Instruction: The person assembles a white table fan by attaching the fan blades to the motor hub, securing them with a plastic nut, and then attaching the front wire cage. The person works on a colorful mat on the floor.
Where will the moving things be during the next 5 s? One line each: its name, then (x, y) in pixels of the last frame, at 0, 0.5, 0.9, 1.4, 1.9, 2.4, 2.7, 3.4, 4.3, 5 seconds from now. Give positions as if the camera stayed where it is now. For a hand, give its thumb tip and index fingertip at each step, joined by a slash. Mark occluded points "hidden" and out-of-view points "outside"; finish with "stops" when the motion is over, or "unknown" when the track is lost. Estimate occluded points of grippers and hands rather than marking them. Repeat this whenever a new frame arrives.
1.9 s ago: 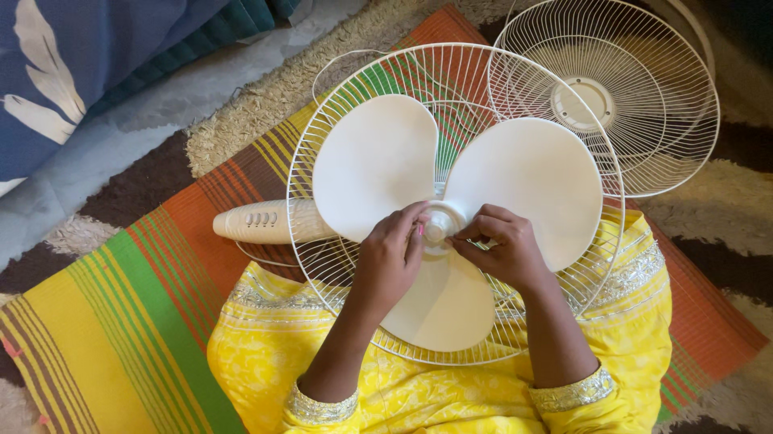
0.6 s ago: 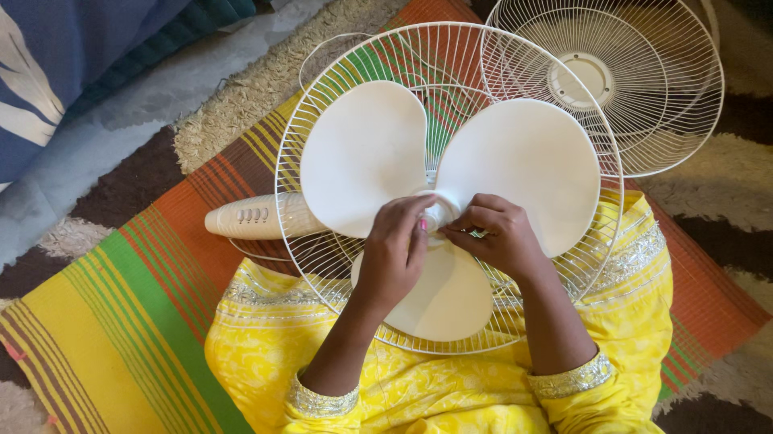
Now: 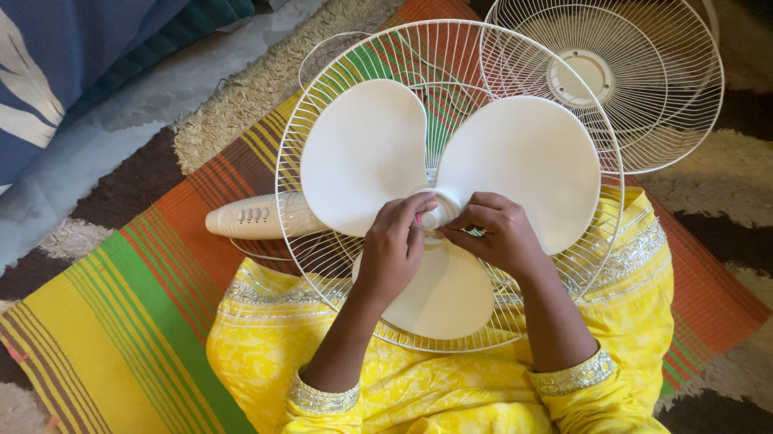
left hand: (416, 222)/(430, 193) (409, 225)/(413, 195) (440, 234)/(445, 206) (434, 229)/(424, 198) (433, 231)/(424, 187) (430, 231)/(432, 196) (433, 231)/(428, 192) (426, 233)/(432, 195) (431, 231)/(441, 203) (423, 225)/(432, 197)

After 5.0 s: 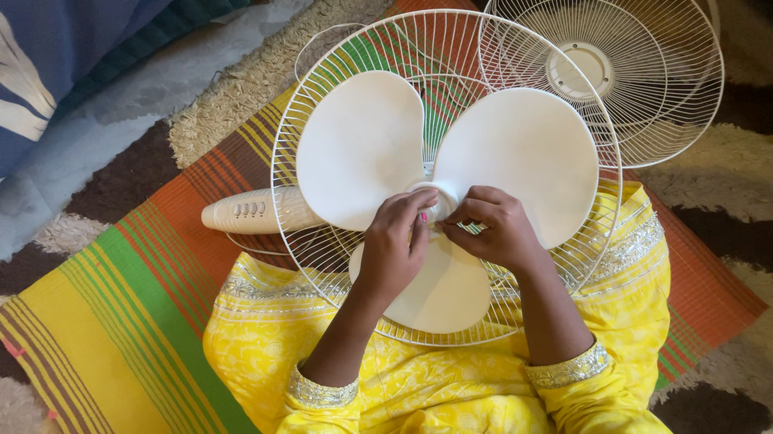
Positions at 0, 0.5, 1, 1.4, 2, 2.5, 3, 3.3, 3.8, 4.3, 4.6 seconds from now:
left hand: (422, 219)/(431, 190) (409, 221)/(411, 183) (412, 225)/(430, 186) (388, 211)/(395, 167) (393, 205)/(390, 157) (396, 206)/(394, 159) (395, 206)/(395, 160) (395, 205)/(397, 160) (396, 206)/(397, 159) (399, 213)/(396, 172) (409, 225)/(400, 193)
right hand: (446, 225)/(454, 221) (444, 225)/(455, 222) (441, 231)/(450, 219) (426, 227)/(440, 198) (433, 228)/(423, 198) (423, 221)/(432, 184) (424, 232)/(431, 187) (426, 224)/(432, 183) (424, 222)/(437, 177) (433, 229)/(436, 180) (449, 231)/(455, 188)

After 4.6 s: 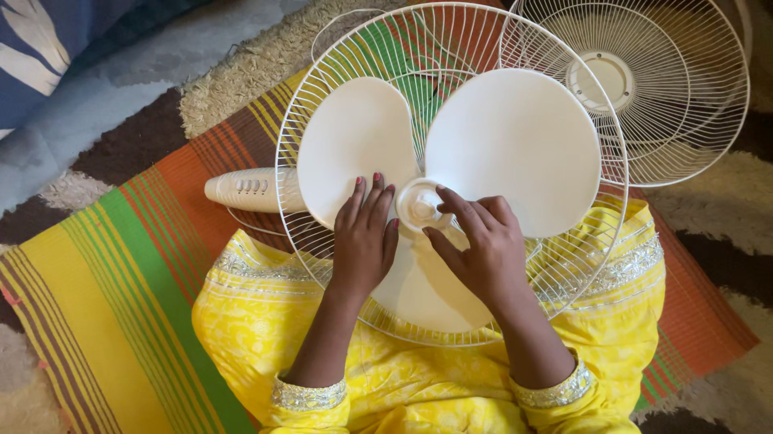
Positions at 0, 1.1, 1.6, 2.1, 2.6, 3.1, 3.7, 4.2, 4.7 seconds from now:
left hand: (395, 220)/(388, 186) (394, 231)/(388, 202) (396, 233)/(387, 205) (396, 235)/(387, 204) (402, 241)/(402, 203) (398, 243)/(393, 208) (407, 250)/(396, 209) stops
right hand: (431, 231)/(441, 188) (424, 221)/(428, 200) (416, 220)/(439, 199) (425, 223)/(435, 204) (433, 228)/(438, 205) (429, 233)/(431, 203) stops

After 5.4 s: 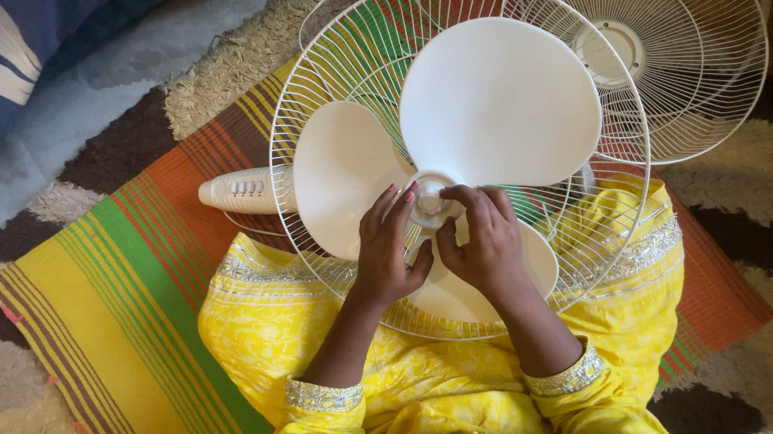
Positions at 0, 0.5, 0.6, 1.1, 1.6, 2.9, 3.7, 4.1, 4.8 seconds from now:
left hand: (426, 243)/(408, 195) (426, 242)/(409, 195) (426, 242)/(411, 195) (430, 246)/(415, 193) (427, 234)/(412, 192) (448, 207)/(417, 193) (420, 213)/(430, 185) (425, 210)/(430, 182) (427, 205)/(433, 178)
right hand: (451, 218)/(449, 188) (453, 220)/(448, 189) (451, 222)/(442, 187) (454, 221)/(452, 190) (445, 222)/(443, 191) (457, 215)/(468, 185) (453, 222)/(464, 169) stops

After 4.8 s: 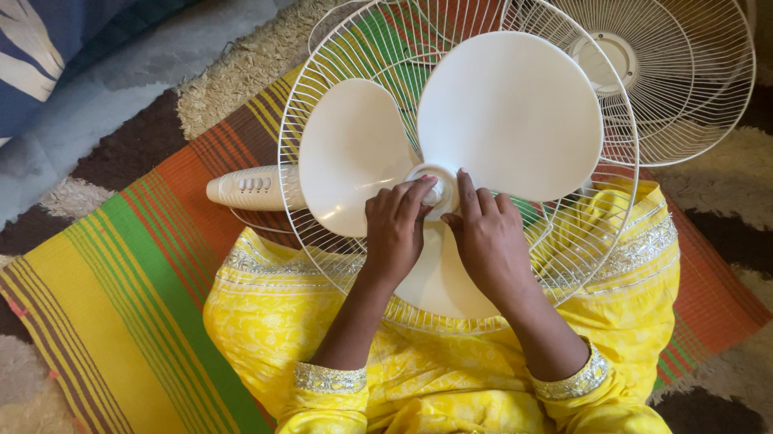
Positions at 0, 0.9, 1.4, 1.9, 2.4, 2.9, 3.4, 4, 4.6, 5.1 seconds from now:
white table fan with blades and rear cage: (448, 168) (441, 166) (441, 166) (438, 163) (439, 163) (445, 167) (439, 159) (444, 132) (466, 96) (450, 103)
white plastic blade nut: (431, 192) (426, 191) (426, 188) (420, 183) (422, 186) (438, 187) (506, 36) stops
left hand: (427, 206)/(432, 180) (424, 209)/(429, 182) (428, 205)/(426, 185) (422, 199)/(420, 179) (427, 195)/(421, 175) (440, 214)/(423, 177) (546, 315)/(566, 282) (531, 250)/(553, 221) (507, 168)/(508, 151) (515, 194)/(510, 184)
right hand: (445, 217)/(466, 170) (445, 221)/(454, 175) (443, 220)/(454, 175) (437, 220)/(452, 176) (431, 223)/(453, 172) (600, 170)/(676, 123) (607, 137)/(597, 110) (598, 99)/(567, 83) (603, 108)/(603, 96) (503, 164)/(518, 110)

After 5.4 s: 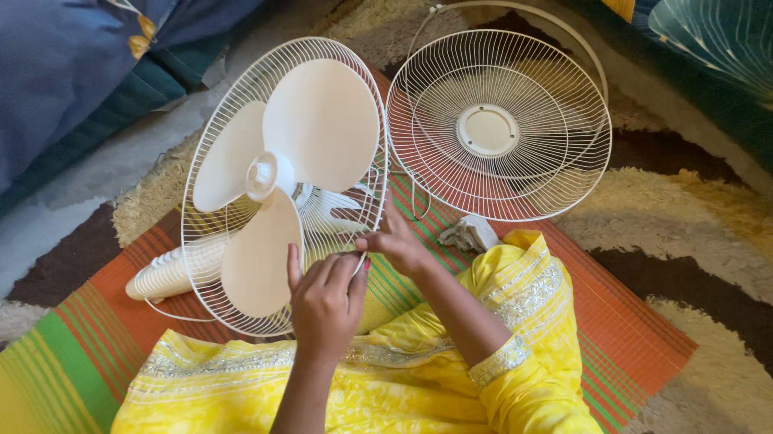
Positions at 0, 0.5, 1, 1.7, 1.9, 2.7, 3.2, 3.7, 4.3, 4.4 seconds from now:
white table fan with blades and rear cage: (283, 193) (282, 177) (295, 180) (282, 153) (280, 155) (264, 158) (290, 163) (301, 172) (318, 191) (317, 189)
round white front wire cage: (496, 127) (496, 127) (499, 120) (546, 112) (597, 135) (604, 163) stops
white plastic rim ring: (506, 87) (506, 87) (506, 87) (506, 87) (506, 87) (497, 76) (504, 73) (522, 56) (533, 123) (525, 123)
left hand: (363, 266)/(356, 261) (391, 243)/(387, 236) (406, 256)/(399, 236) (374, 193)/(366, 176) (366, 191)/(361, 175) (312, 277)/(282, 230) (255, 272)/(206, 266) (252, 286)/(224, 271) (228, 279)/(205, 274) (228, 278)/(204, 274)
right hand: (362, 244)/(368, 180) (395, 197)/(398, 164) (551, 177)/(551, 183) (537, 190)/(540, 188) (545, 196)/(551, 192) (434, 166)/(462, 136) (461, 157)/(465, 151) (488, 163)/(494, 157) (562, 184)/(561, 179) (508, 209)/(510, 204)

